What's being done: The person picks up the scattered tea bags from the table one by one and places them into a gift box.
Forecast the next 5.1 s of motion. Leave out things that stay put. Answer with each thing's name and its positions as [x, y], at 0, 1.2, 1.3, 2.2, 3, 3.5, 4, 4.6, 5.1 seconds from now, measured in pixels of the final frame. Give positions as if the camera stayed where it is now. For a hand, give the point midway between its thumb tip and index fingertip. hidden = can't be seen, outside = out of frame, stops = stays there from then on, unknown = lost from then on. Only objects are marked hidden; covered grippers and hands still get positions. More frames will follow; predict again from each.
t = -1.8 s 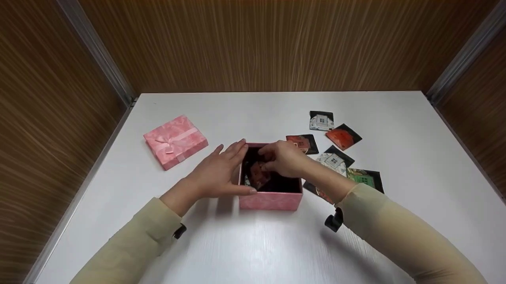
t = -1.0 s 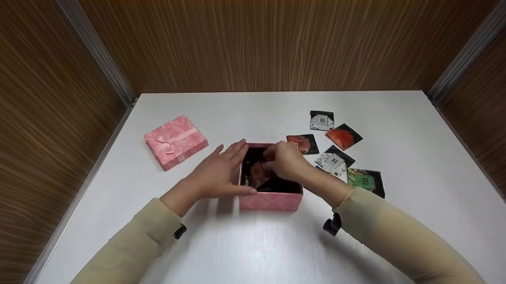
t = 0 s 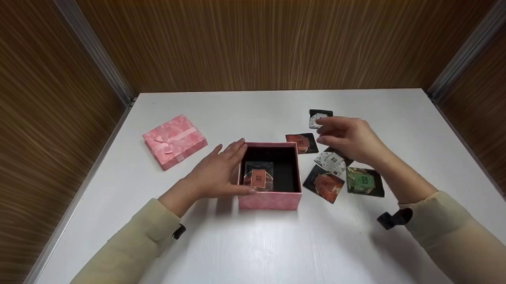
green and black tea bag: [365, 181] [365, 181] [365, 181] [366, 180] [371, 179] [373, 171] [353, 155] [322, 147] [298, 151]
right hand: [320, 131] [364, 171] [364, 172] [362, 175] [371, 168] [374, 161] [359, 145] [334, 142] [308, 147]

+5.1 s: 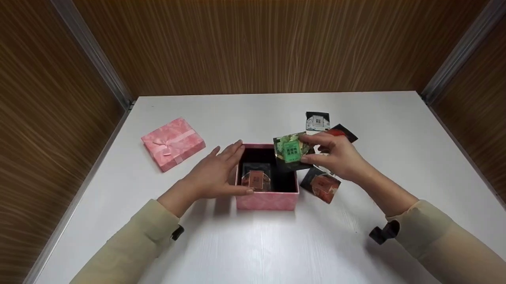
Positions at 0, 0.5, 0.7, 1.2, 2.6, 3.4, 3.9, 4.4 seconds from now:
green and black tea bag: [294, 151] [273, 162] [268, 164] [262, 166] [256, 170] [259, 174] stops
right hand: [305, 148] [282, 156] [277, 158] [271, 159] [263, 167] [284, 142] [342, 112] [355, 120]

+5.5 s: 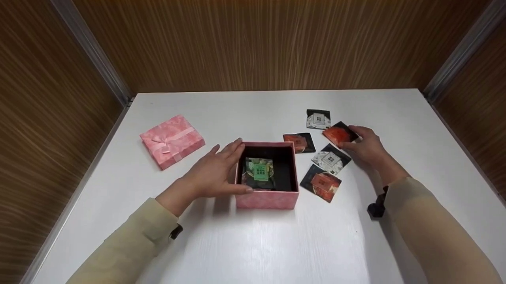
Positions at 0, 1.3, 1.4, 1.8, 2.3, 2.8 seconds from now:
orange and black tea bag: [340, 134] [344, 135] [346, 135] [361, 129] [349, 119] [308, 125]
right hand: [348, 133] [348, 136] [350, 136] [360, 130] [361, 118] [325, 122]

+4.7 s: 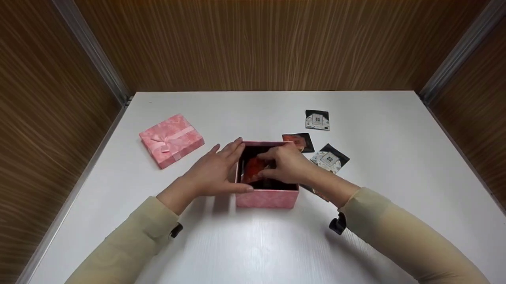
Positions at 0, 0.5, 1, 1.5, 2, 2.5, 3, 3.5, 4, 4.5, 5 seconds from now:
white and black tea bag: [330, 159] [330, 159] [330, 159] [330, 159] [330, 159] [331, 159] [331, 158] [331, 158] [333, 153] [337, 150] [340, 140]
right hand: [260, 167] [262, 165] [273, 151] [325, 128] [344, 144] [340, 152] [337, 152] [336, 155] [339, 152] [346, 142] [349, 132]

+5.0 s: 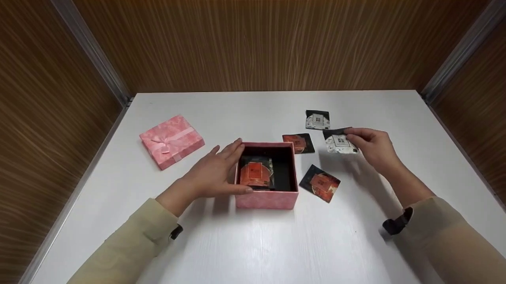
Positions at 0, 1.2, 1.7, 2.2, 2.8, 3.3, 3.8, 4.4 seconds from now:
white and black tea bag: [340, 141] [268, 159] [258, 167] [254, 170] [253, 171] [256, 173] stops
right hand: [349, 132] [278, 153] [266, 159] [260, 163] [264, 160] [302, 140] [336, 150] [328, 165]

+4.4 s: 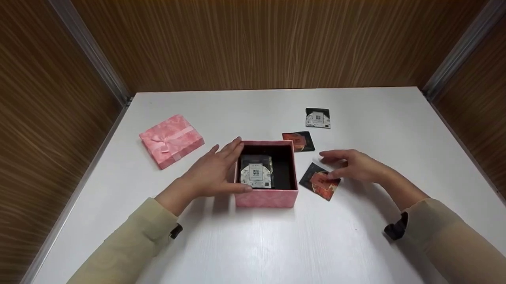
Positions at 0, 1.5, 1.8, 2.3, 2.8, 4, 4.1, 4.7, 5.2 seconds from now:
red and black tea bag: [320, 181] [315, 178] [317, 175] [321, 172] [325, 156] [260, 159] [258, 162] [252, 168] [247, 172]
right hand: [328, 163] [323, 173] [326, 172] [328, 163] [334, 153] [280, 151] [276, 153] [262, 159] [259, 160]

